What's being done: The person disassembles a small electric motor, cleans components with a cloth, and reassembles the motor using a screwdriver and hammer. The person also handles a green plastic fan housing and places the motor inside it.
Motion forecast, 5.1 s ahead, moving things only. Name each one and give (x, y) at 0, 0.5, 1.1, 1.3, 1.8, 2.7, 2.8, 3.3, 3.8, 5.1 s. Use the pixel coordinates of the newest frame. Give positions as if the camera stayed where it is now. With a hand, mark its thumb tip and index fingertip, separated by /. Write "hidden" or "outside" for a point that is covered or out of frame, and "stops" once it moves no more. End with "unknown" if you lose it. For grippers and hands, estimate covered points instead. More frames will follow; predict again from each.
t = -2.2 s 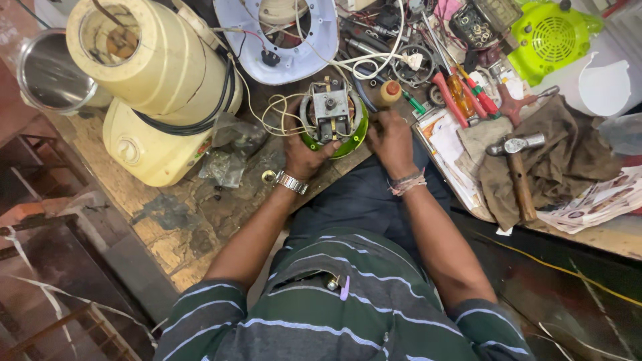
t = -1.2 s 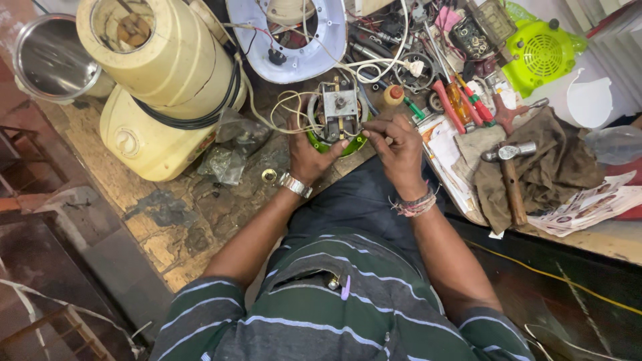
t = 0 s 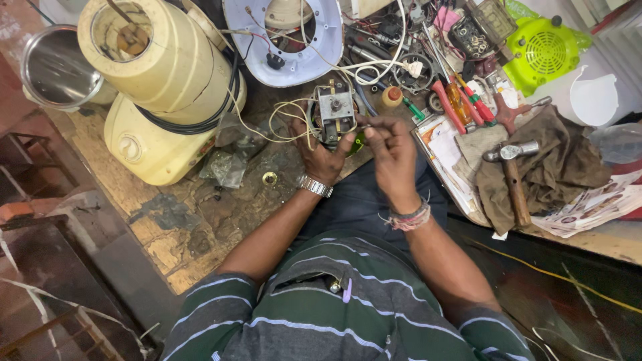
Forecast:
left hand: (354, 134)/(306, 102) (353, 145)/(307, 103) (340, 147)/(300, 103) (340, 147)/(300, 102) (339, 148)/(298, 103) (330, 154)/(291, 115) (317, 158)/(287, 128) (303, 165)/(294, 175) (323, 184)/(307, 163) (270, 104)/(175, 40)
right hand: (372, 130)/(374, 121) (365, 137)/(365, 128) (366, 138)/(364, 126) (363, 139)/(364, 126) (362, 139)/(364, 127) (436, 109)/(440, 100) (468, 111)/(476, 97) (442, 124)/(447, 112) (380, 168)/(385, 153) (482, 89)/(528, 38)

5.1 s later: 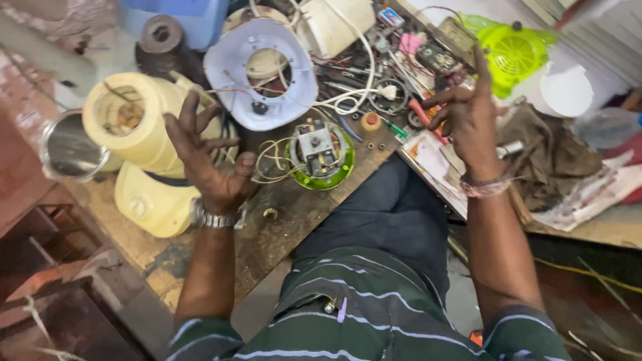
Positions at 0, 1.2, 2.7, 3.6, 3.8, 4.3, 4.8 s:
orange-handled screwdriver: (428, 103) (396, 113) (336, 92) (335, 86) (335, 87) (338, 84) (332, 83)
left hand: (252, 151)/(162, 113) (342, 160)/(336, 120) (337, 121)/(330, 107) (324, 156)/(320, 131) (324, 155)/(320, 130) (318, 142)/(317, 132) (318, 144)/(316, 132)
right hand: (447, 104)/(478, 53) (401, 102)/(426, 65) (325, 103)/(307, 42) (327, 95)/(316, 42) (322, 94)/(310, 38) (324, 98)/(312, 37) (318, 95)/(308, 32)

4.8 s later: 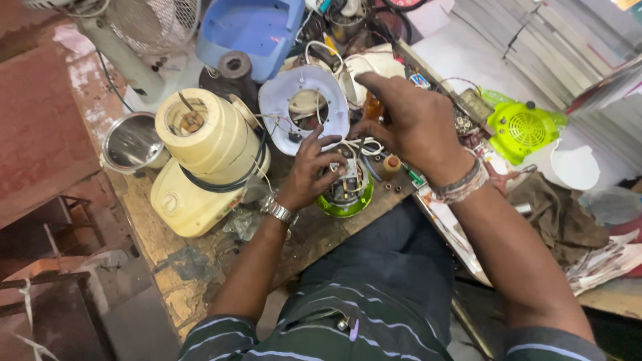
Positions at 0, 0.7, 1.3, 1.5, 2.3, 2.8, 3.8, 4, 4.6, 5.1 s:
right hand: (357, 127)/(360, 78) (359, 128)/(360, 83) (361, 130)/(350, 86) (358, 131)/(351, 88) (362, 130)/(346, 89) (362, 130)/(347, 88) (380, 119)/(357, 91) (379, 120)/(373, 80) (358, 127)/(345, 90) (373, 118)/(362, 80)

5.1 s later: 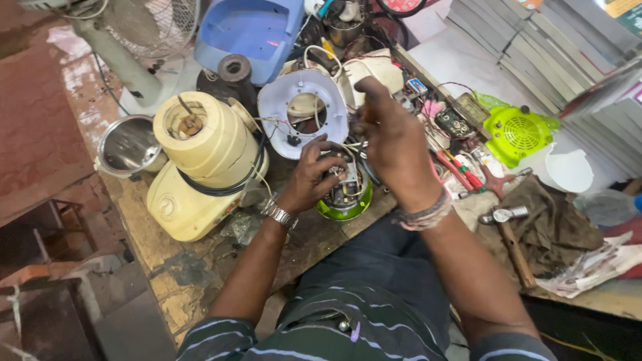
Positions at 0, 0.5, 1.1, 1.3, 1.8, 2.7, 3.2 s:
orange-handled screwdriver: (365, 124) (471, 130) (453, 157) (439, 157) stops
left hand: (342, 177)/(343, 166) (341, 177)/(342, 166) (340, 176)/(339, 164) (323, 194)/(320, 183) (341, 249)/(340, 240) (339, 232)/(338, 226) (318, 209)/(321, 208)
right hand: (374, 121)/(364, 83) (478, 134)/(515, 114) (464, 176)/(466, 170) (397, 193)/(395, 184) (375, 192)/(378, 191) (349, 230)/(346, 227) (341, 246)/(338, 237)

